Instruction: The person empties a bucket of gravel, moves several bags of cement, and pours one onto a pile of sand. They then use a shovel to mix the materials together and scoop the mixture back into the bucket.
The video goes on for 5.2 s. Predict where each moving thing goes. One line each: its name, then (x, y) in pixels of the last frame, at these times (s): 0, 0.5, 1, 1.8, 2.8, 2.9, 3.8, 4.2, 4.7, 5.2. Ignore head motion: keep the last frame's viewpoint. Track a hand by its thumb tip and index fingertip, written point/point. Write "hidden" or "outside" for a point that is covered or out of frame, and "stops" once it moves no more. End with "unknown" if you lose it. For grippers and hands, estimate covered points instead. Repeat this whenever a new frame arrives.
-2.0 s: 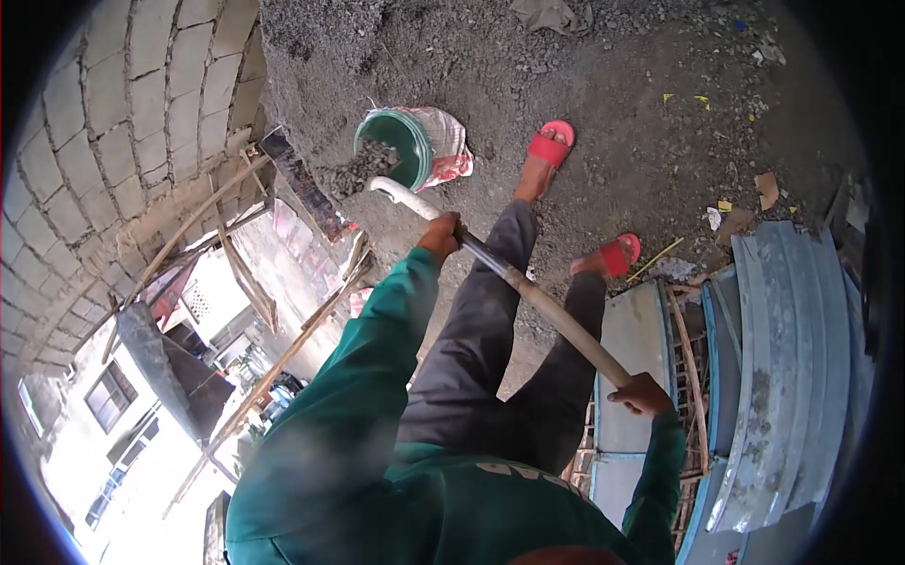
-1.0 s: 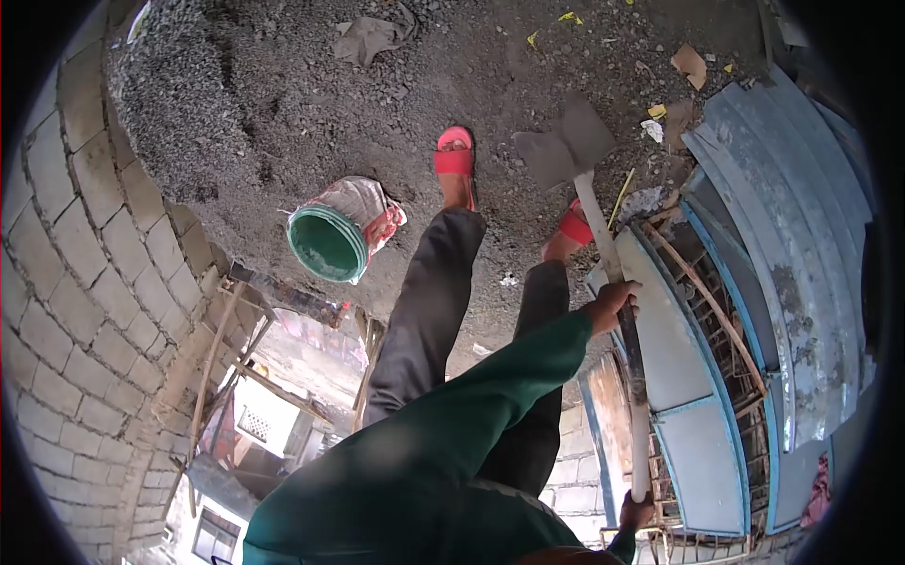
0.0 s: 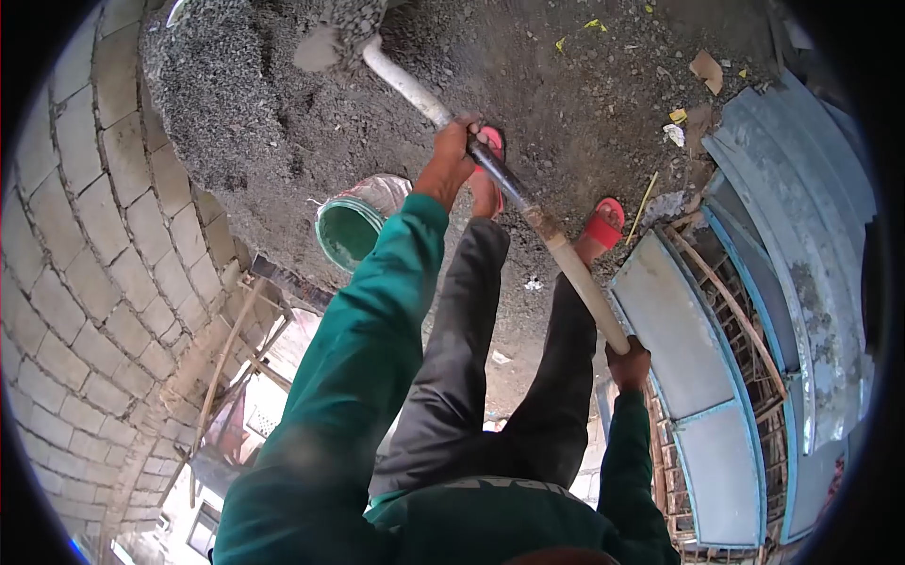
long-handled shovel: (489, 164) (441, 294) (441, 307) (511, 157) (443, 260) (443, 287) (568, 254) (474, 155) (444, 176) (420, 271)
dirty gray sack scrap: (322, 49) (322, 117) stops
left hand: (470, 114)/(474, 117) (398, 251)/(399, 255) (403, 266)/(404, 273) (492, 117)/(497, 121) (409, 225)/(410, 236) (407, 252)/(410, 259) (564, 220)/(558, 229) (466, 123)/(463, 129) (434, 136)/(432, 142) (386, 239)/(391, 243)
right hand: (611, 342)/(623, 348) (623, 391)/(639, 384) (637, 407)/(652, 399) (620, 323)/(631, 327) (631, 361)/(646, 357) (633, 371)/(649, 365) (664, 418)/(674, 423) (601, 308)/(614, 314) (558, 327)/(572, 332) (606, 365)/(623, 365)

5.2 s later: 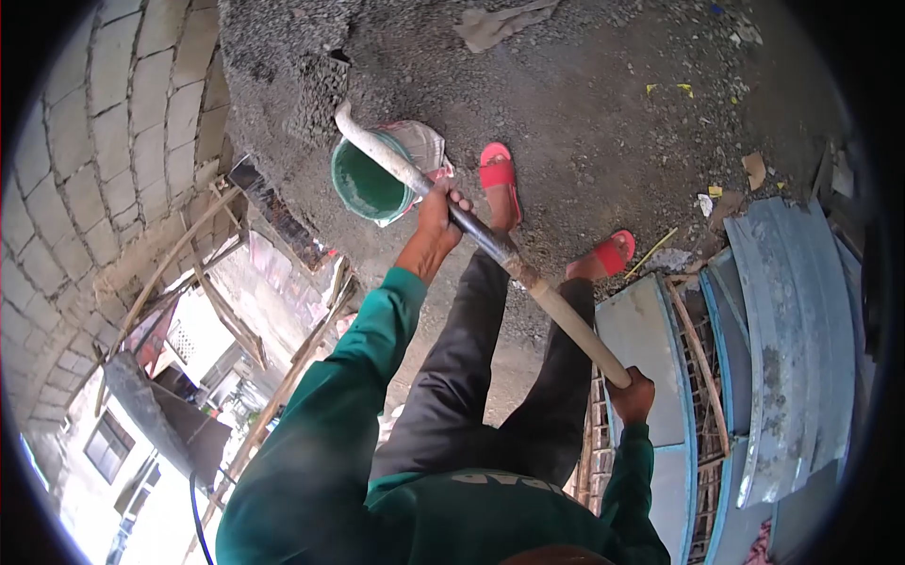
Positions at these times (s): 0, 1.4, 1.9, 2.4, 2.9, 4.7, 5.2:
long-handled shovel: (471, 226) (652, 319) (632, 158) (594, 154) (494, 269) hidden hidden
left hand: (449, 179)/(453, 185) (672, 304)/(668, 306) (636, 117)/(638, 122) (605, 115)/(602, 119) (477, 226)/(476, 230) unknown
right hand: (609, 376)/(624, 380) (612, 501)/(619, 507) (638, 367)/(643, 378) (614, 369)/(623, 378) (632, 411)/(646, 408) unknown

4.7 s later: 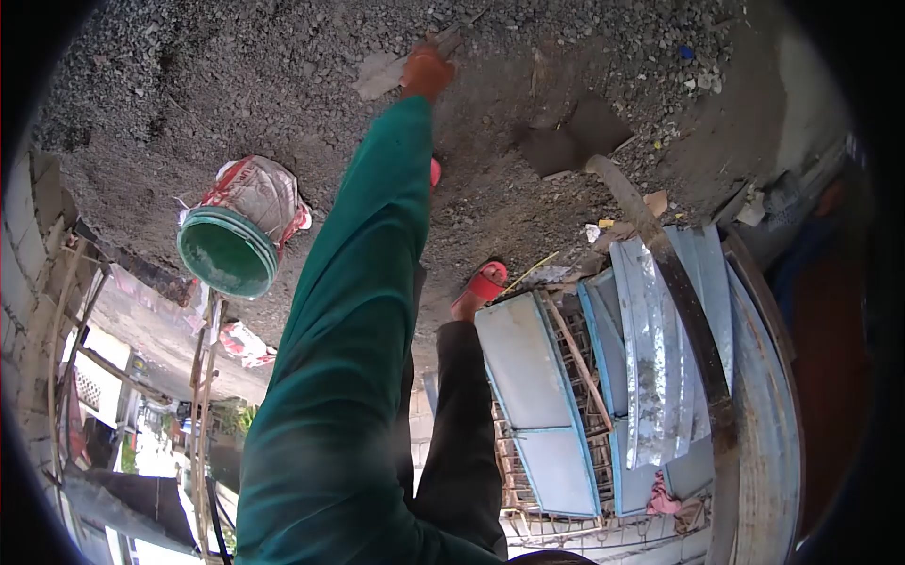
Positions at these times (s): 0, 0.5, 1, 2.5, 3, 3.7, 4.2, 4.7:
long-handled shovel: hidden hidden (680, 299) (665, 550) (632, 463) (634, 434) (583, 404) (694, 233)
dirty gray sack scrap: hidden hidden (460, 72) (157, 435) (190, 322) hidden hidden hidden

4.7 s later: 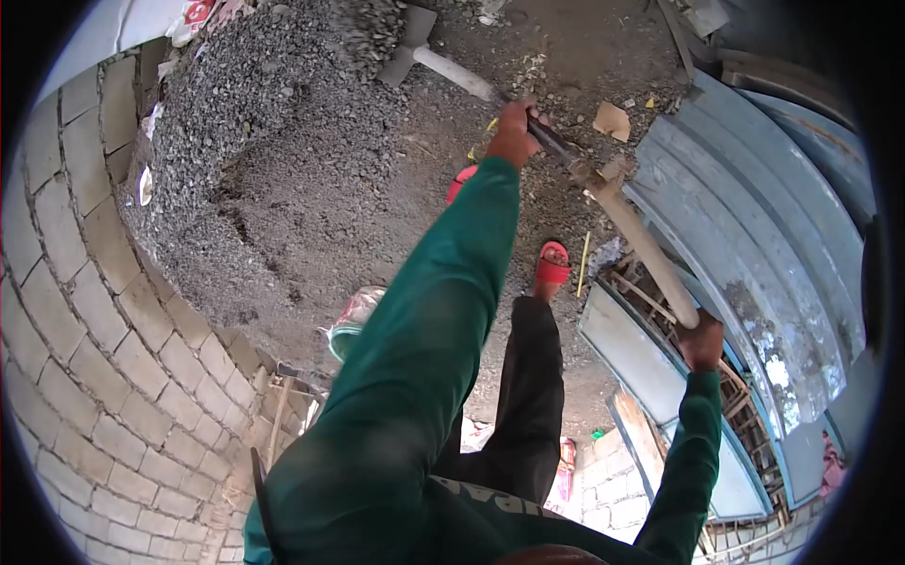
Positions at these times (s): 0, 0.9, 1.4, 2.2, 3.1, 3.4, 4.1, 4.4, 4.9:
long-handled shovel: (544, 138) (432, 318) (446, 415) (517, 343) (331, 267) (338, 314) (413, 404) (377, 394) (521, 339)
left hand: (532, 99)/(531, 106) (396, 272)/(399, 285) (426, 387)/(430, 387) (482, 314)/(487, 318) (294, 234)/(295, 240) (302, 287)/(305, 296) (405, 375)/(407, 376) (348, 365)/(349, 367) (475, 316)/(479, 313)
right hand: (679, 322)/(690, 313) (599, 406)/(612, 399) (596, 453)/(608, 445) (660, 450)/(671, 448) (500, 397)/(517, 396) (534, 400)/(552, 397) (576, 458)/(592, 454) (575, 441)/(592, 426) (660, 495)/(672, 494)

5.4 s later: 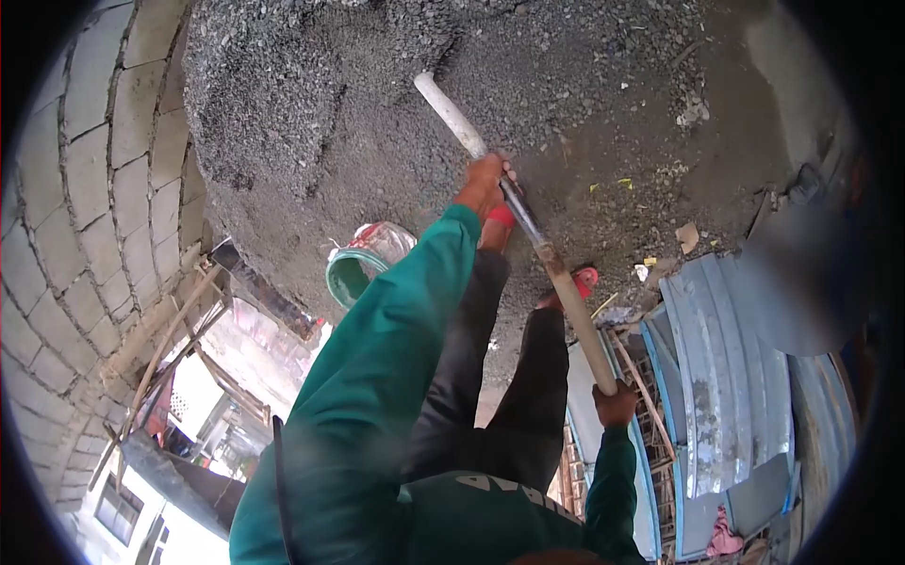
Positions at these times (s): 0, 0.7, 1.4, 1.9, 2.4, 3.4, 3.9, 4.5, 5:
long-handled shovel: (515, 205) (495, 273) (468, 383) (588, 354) (481, 146) (469, 267) (472, 373) (468, 365) (612, 355)
broken D-grip shovel handle: hidden hidden hidden hidden hidden (272, 65) (394, 135) stops
left hand: (504, 153)/(503, 156) (480, 225)/(476, 238) (438, 346)/(438, 348) (587, 324)/(586, 328) (472, 99)/(473, 103) (449, 221)/(448, 230) (442, 339)/(445, 339) (438, 325)/(440, 329) (594, 309)/(595, 307)
right hand: (596, 385)/(607, 389) (616, 412)/(627, 412) (618, 461)/(626, 459) (635, 478)/(644, 480) (579, 358)/(592, 361) (605, 403)/(617, 402) (633, 447)/(644, 440) (618, 456)/(632, 443) (632, 501)/(642, 500)

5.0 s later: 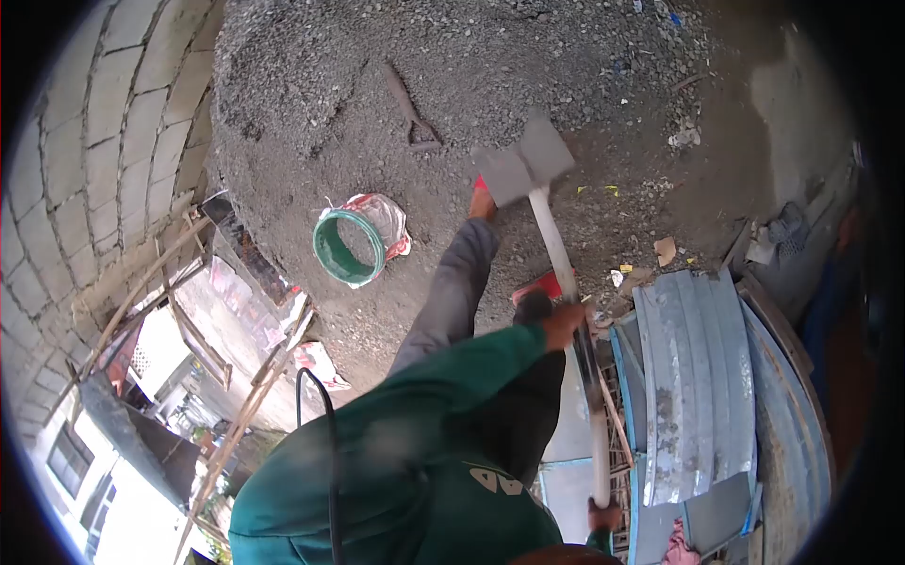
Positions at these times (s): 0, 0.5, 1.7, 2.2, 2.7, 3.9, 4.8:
long-handled shovel: (581, 336) (500, 140) (438, 334) (519, 298) (517, 162) (432, 323) (201, 171)
left hand: (568, 288)/(569, 287) (496, 100)/(498, 102) (423, 312)/(420, 314) (516, 260)/(514, 266) (517, 134)/(521, 143) (409, 288)/(411, 292) (300, 125)/(324, 119)
right hand: (590, 491)/(601, 493) (566, 325)/(579, 325) (597, 405)/(601, 411) (590, 443)/(600, 439) (571, 358)/(584, 368) (579, 415)/(588, 411) unknown

